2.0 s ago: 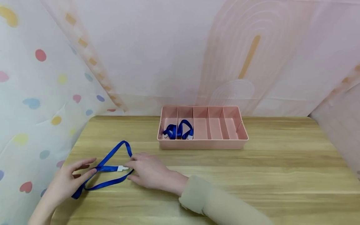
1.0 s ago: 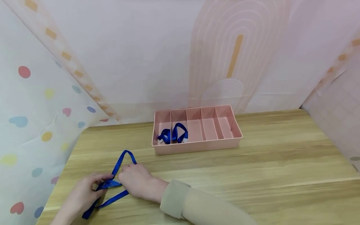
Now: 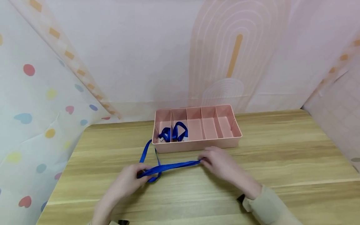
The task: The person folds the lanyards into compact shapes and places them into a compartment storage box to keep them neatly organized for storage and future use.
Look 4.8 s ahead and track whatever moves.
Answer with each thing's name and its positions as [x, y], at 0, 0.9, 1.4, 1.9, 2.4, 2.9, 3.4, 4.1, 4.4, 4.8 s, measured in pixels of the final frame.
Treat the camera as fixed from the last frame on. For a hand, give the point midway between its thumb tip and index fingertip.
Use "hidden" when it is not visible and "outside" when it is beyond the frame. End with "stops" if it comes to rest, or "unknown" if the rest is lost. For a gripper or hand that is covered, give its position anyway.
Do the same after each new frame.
blue lanyard with white clip: [159, 168] [191, 160] [191, 157] [193, 164] [194, 163] [194, 165] [191, 163] [191, 163] [192, 165] [189, 162]
left hand: [145, 174] [156, 168] [134, 162] [135, 169] [144, 163] [145, 168] [139, 165] [135, 158] [135, 166] [132, 158]
right hand: [190, 161] [232, 152] [240, 150] [242, 154] [232, 157] [232, 162] [234, 161] [236, 162] stops

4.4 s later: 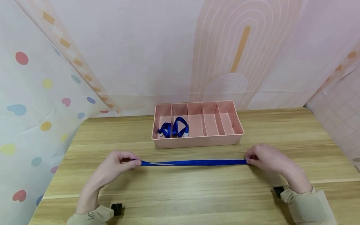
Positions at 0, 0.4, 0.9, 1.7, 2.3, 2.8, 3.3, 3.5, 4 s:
blue lanyard with white clip: [192, 162] [190, 159] [187, 159] [183, 163] [181, 169] [186, 155] [201, 158] [210, 164] [205, 153]
left hand: [134, 162] [131, 154] [133, 147] [130, 145] [121, 142] [117, 139] [139, 138] [180, 147] [194, 141]
right hand: [238, 161] [238, 163] [225, 160] [179, 162] [178, 170] [192, 159] [197, 154] [201, 152] [202, 150]

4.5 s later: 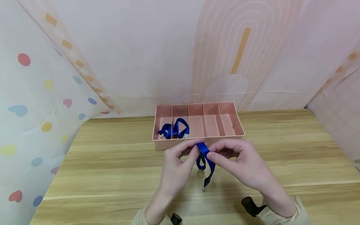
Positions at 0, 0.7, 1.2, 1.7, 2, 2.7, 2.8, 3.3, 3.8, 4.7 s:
blue lanyard with white clip: [205, 157] [207, 159] [212, 158] [212, 156] [214, 152] [215, 149] [216, 149] [221, 144] [223, 142] [224, 138]
left hand: [194, 143] [200, 147] [204, 148] [207, 152] [211, 156] [211, 154] [212, 154] [212, 155] [212, 154] [207, 154]
right hand: [200, 154] [201, 148] [206, 142] [208, 139] unknown

